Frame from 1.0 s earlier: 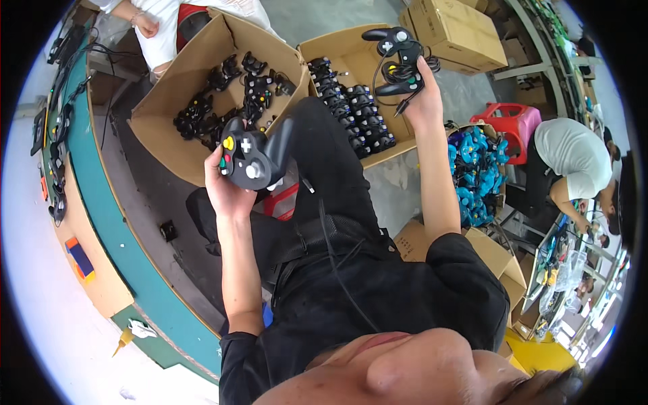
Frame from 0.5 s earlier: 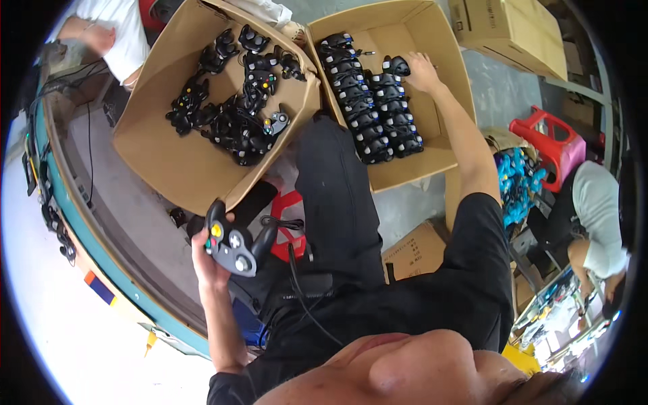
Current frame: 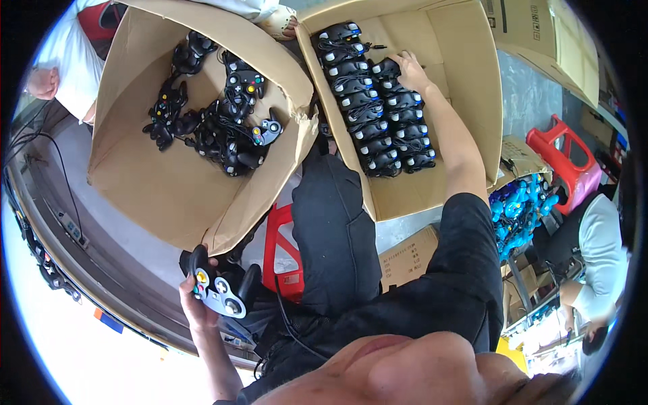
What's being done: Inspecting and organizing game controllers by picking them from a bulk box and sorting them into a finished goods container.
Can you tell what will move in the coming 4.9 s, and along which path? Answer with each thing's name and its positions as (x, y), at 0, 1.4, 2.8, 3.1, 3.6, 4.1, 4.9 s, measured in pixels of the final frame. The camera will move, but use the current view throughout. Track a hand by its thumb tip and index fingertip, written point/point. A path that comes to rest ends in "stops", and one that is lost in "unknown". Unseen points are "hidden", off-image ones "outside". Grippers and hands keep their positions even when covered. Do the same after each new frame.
black game controller: (220, 288) (218, 288) outside outside outside outside outside
left hand: (188, 277)/(201, 250) (185, 281)/(193, 254) outside outside outside outside outside
right hand: (399, 74)/(388, 54) (394, 76)/(384, 58) outside outside outside outside outside

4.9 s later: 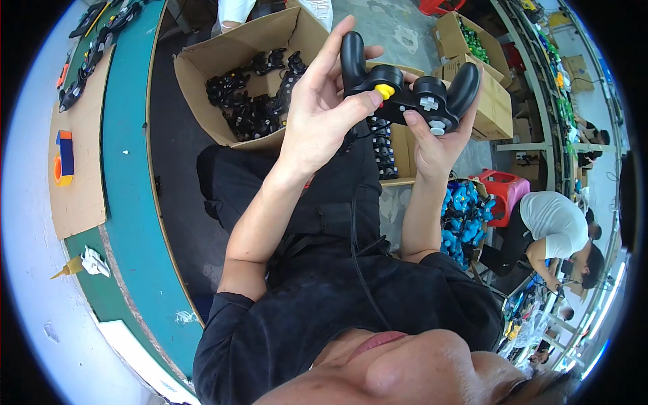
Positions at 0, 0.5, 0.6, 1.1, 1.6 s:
left hand: (375, 98)/(353, 24) (367, 96)/(352, 28) (362, 92)/(351, 31) (368, 83)/(362, 47) (376, 85)/(367, 51)

